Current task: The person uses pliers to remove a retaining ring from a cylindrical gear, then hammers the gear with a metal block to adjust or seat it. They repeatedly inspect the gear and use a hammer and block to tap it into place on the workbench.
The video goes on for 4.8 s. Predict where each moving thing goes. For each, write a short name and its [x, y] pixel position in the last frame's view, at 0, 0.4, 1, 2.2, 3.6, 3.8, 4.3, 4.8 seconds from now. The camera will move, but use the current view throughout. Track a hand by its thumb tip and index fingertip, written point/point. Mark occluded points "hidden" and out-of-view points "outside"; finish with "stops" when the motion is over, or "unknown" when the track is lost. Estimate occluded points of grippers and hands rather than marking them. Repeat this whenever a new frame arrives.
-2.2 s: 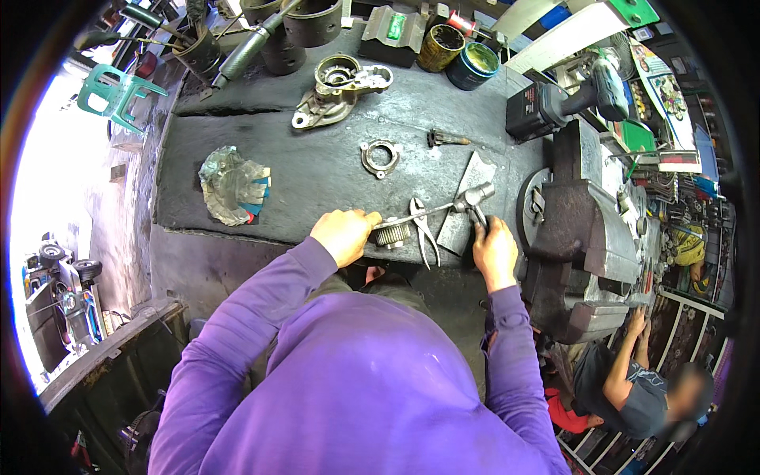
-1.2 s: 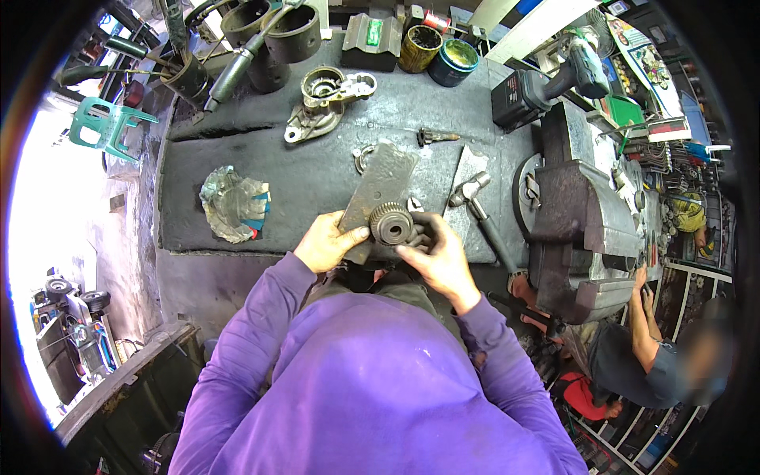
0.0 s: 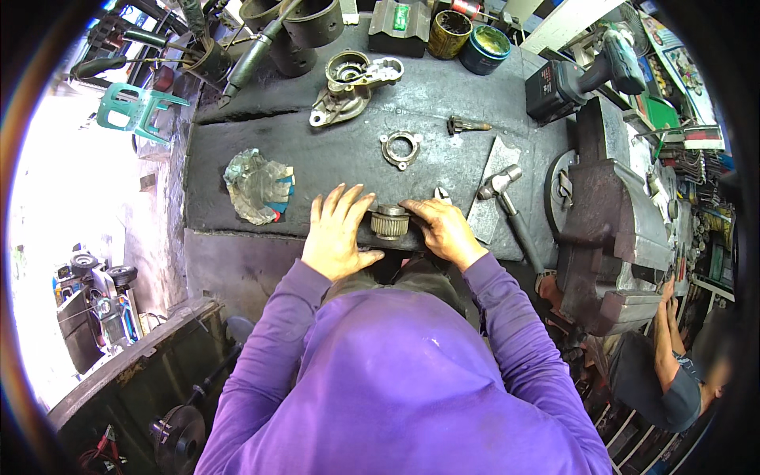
notched steel plate with holes: [392, 207] [410, 213] [410, 211] [408, 213] [375, 205] [374, 203] [366, 200] [389, 205]
tapered flat steel plate: [493, 190] [493, 190] [493, 190] [493, 190] [387, 190] [379, 191] [365, 191] [387, 202]
ball-peen hammer: [512, 211] [512, 211] [512, 211] [526, 180] [519, 189] stops
left hand: [378, 250]/[369, 197] [390, 250]/[379, 204] [390, 246]/[378, 202] [391, 250]/[376, 197] [393, 232]/[352, 169] [396, 232]/[342, 177] [388, 227]/[322, 175] [361, 204]/[362, 198]
right hand: [418, 222]/[404, 205] [437, 226]/[438, 201] [440, 233]/[458, 223] [517, 190]/[536, 184] [434, 210]/[432, 196] [423, 204]/[418, 191] [415, 205]/[406, 190] [417, 219]/[400, 195]

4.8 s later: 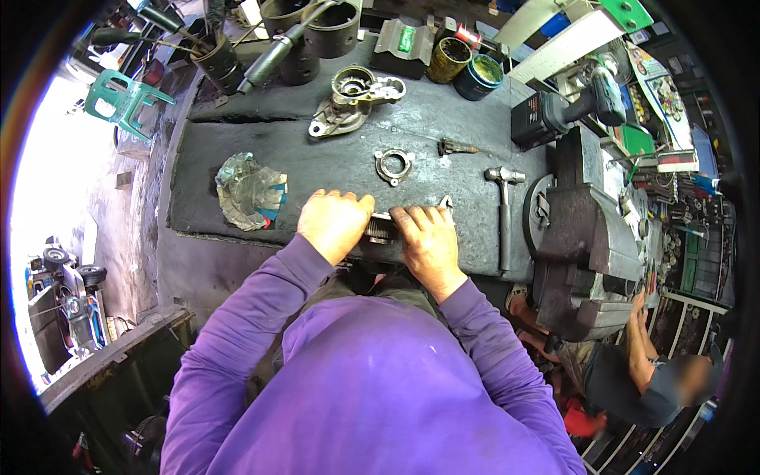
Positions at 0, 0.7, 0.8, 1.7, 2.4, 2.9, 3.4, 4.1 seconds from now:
notched steel plate with holes: [381, 218] [397, 224] [396, 222] [391, 215] [404, 225] [409, 221] [411, 199] [399, 197]
tapered flat steel plate: [381, 215] [400, 225] [401, 221] [385, 212] [399, 232] [407, 232] [417, 220] [401, 225]
ball-peen hammer: [505, 208] [503, 206] [503, 205] [425, 230] [453, 244] [484, 243] [451, 271] [498, 225]
left hand: [354, 216]/[356, 211] [345, 226]/[350, 219] [347, 220]/[351, 214] [361, 218]/[365, 209] [369, 226]/[368, 219] [373, 223]/[375, 216] [381, 213]/[383, 204] [356, 221]/[374, 202]
right hand: [407, 233]/[394, 209] [494, 212]/[517, 211] [493, 207]/[514, 209] [422, 237]/[435, 246] [444, 267]/[444, 280] [472, 264]/[464, 281] [447, 288]/[450, 298] [495, 236]/[509, 231]

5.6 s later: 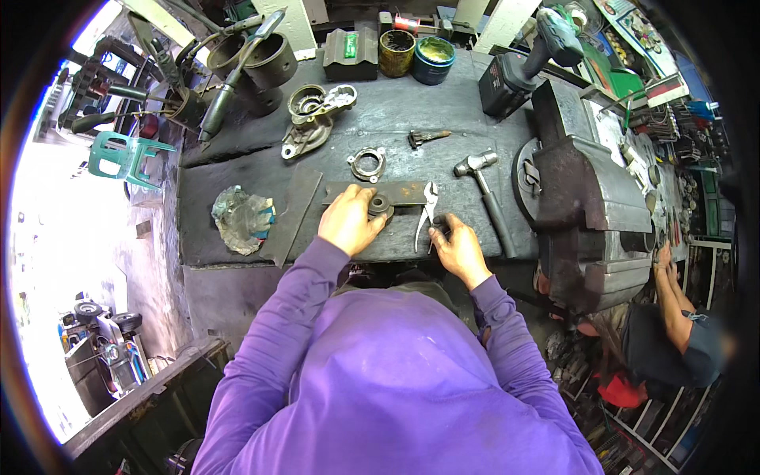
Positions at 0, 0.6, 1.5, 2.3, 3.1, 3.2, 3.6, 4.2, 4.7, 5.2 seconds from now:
cylindrical toothed gear: [380, 209] [374, 205] [344, 239] [356, 227] [363, 221] [366, 220] [380, 218] stops
notched steel plate with holes: [380, 192] [386, 187] [352, 214] [433, 207] [451, 215] [451, 215] [452, 224] [379, 251] [364, 240] [380, 229]
small round bearing: [380, 203] [368, 201] [342, 235] [355, 221] [363, 215] [365, 214] [381, 213] stops
left hand: [382, 218]/[370, 192] [377, 216]/[362, 192] [350, 251]/[338, 220] [363, 238]/[345, 218] [381, 231]/[353, 213] [382, 229]/[352, 210] [370, 248]/[353, 204] [402, 290]/[375, 217] [312, 235]/[340, 221] [364, 244]/[354, 212]
right hand: [432, 229]/[440, 223] [413, 197]/[401, 182] [393, 249]/[379, 233] [474, 203]/[469, 200] [466, 226]/[468, 213] [467, 228]/[469, 217] [489, 235]/[481, 224] [377, 276]/[381, 244] [409, 259]/[401, 235] [429, 239]/[418, 215]

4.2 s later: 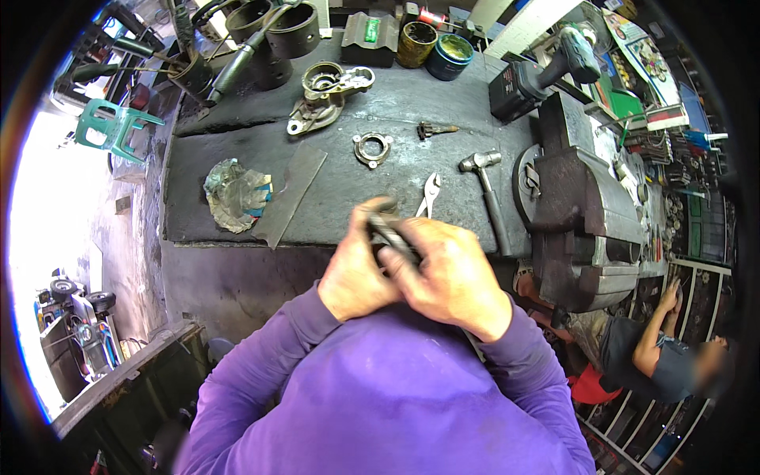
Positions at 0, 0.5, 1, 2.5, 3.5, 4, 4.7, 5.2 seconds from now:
cylindrical toothed gear: [383, 209] [383, 209] [383, 209] [361, 201] hidden hidden hidden hidden
notched steel plate with holes: [394, 240] [368, 229] [381, 220] [383, 206] [384, 205] [388, 204] [391, 199] [395, 198]
ball-peen hammer: [488, 192] [488, 192] [488, 192] [487, 187] [409, 233] [414, 253] [531, 272] [473, 256]
small round bearing: [384, 204] [384, 204] [384, 204] [360, 198] hidden hidden hidden hidden
left hand: [412, 282]/[388, 205] [316, 219]/[347, 207] [365, 234]/[356, 200] [355, 233]/[352, 188] [358, 229]/[354, 202] [365, 234]/[356, 196] [372, 230]/[362, 192] [376, 229]/[363, 186]
right hand: [392, 265]/[397, 233] [409, 253]/[403, 228] [428, 235]/[419, 210] [480, 197]/[499, 194] [414, 257]/[420, 257] [410, 263]/[422, 271] [464, 276]/[463, 268] [438, 264]/[444, 267]

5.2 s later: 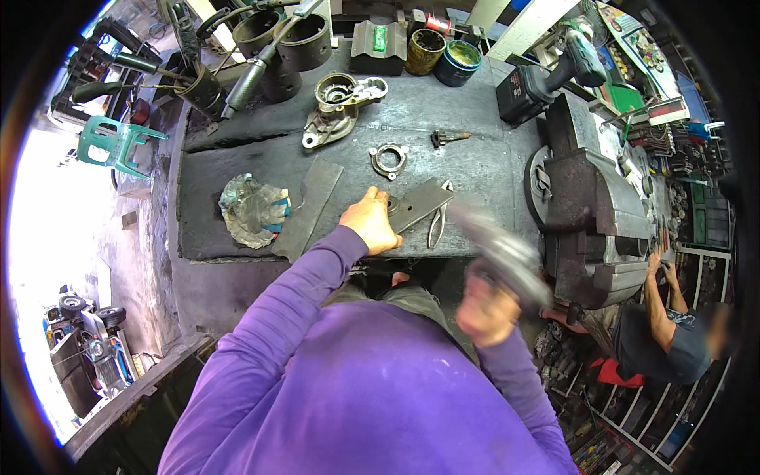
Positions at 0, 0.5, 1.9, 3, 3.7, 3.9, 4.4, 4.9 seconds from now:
notched steel plate with holes: [412, 207] [411, 208] [411, 195] [388, 182] [462, 207] [478, 201] stops
ball-peen hammer: [496, 264] [445, 247] [464, 248] [512, 202] stops
small round bearing: hidden hidden hidden hidden [403, 185] [411, 140] hidden hidden
short pinion shaft: [450, 138] [450, 138] [450, 138] [450, 138] [450, 138] [450, 138] [438, 137] [362, 138]
left hand: [395, 238]/[380, 196] [395, 242]/[384, 202] [398, 234]/[384, 191] [402, 215]/[383, 181] [402, 174]/[399, 162] [422, 147]/[412, 130] [432, 149]/[414, 127] [359, 156]/[342, 135]
right hand: [463, 272]/[467, 274] [453, 248]/[462, 247] [457, 251]/[468, 258] [426, 238]/[428, 212] [467, 198]/[460, 197] [482, 194]/[485, 188] [496, 242]/[500, 232] [491, 216]/[493, 207]

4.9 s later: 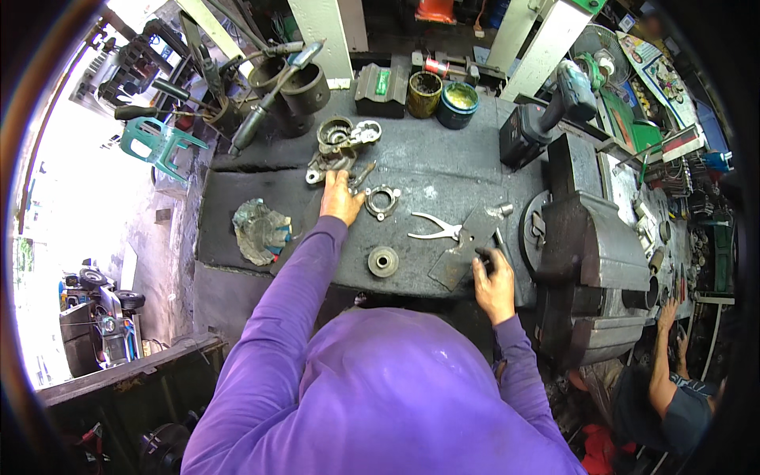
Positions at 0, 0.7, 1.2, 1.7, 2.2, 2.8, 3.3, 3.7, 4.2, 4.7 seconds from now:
cylindrical toothed gear: [382, 261] [384, 261] [382, 267] [370, 279] [352, 286] [362, 289] [384, 280] [406, 272] [402, 272] [394, 275]
left hand: [361, 193]/[347, 172] [381, 288]/[377, 243] [388, 290]/[387, 248] [363, 292]/[377, 258] [353, 313]/[358, 264] [360, 311]/[359, 254] [377, 299]/[386, 249] [411, 299]/[401, 231] [413, 293]/[385, 234] [404, 296]/[382, 238]
right hand: [477, 261]/[481, 252] [455, 289]/[458, 283] [432, 299]/[438, 288] [380, 302]/[390, 267] [362, 302]/[371, 283] [368, 301]/[368, 278] [395, 291]/[393, 262] [424, 278]/[408, 257] [420, 275]/[403, 258] [412, 280]/[401, 256]

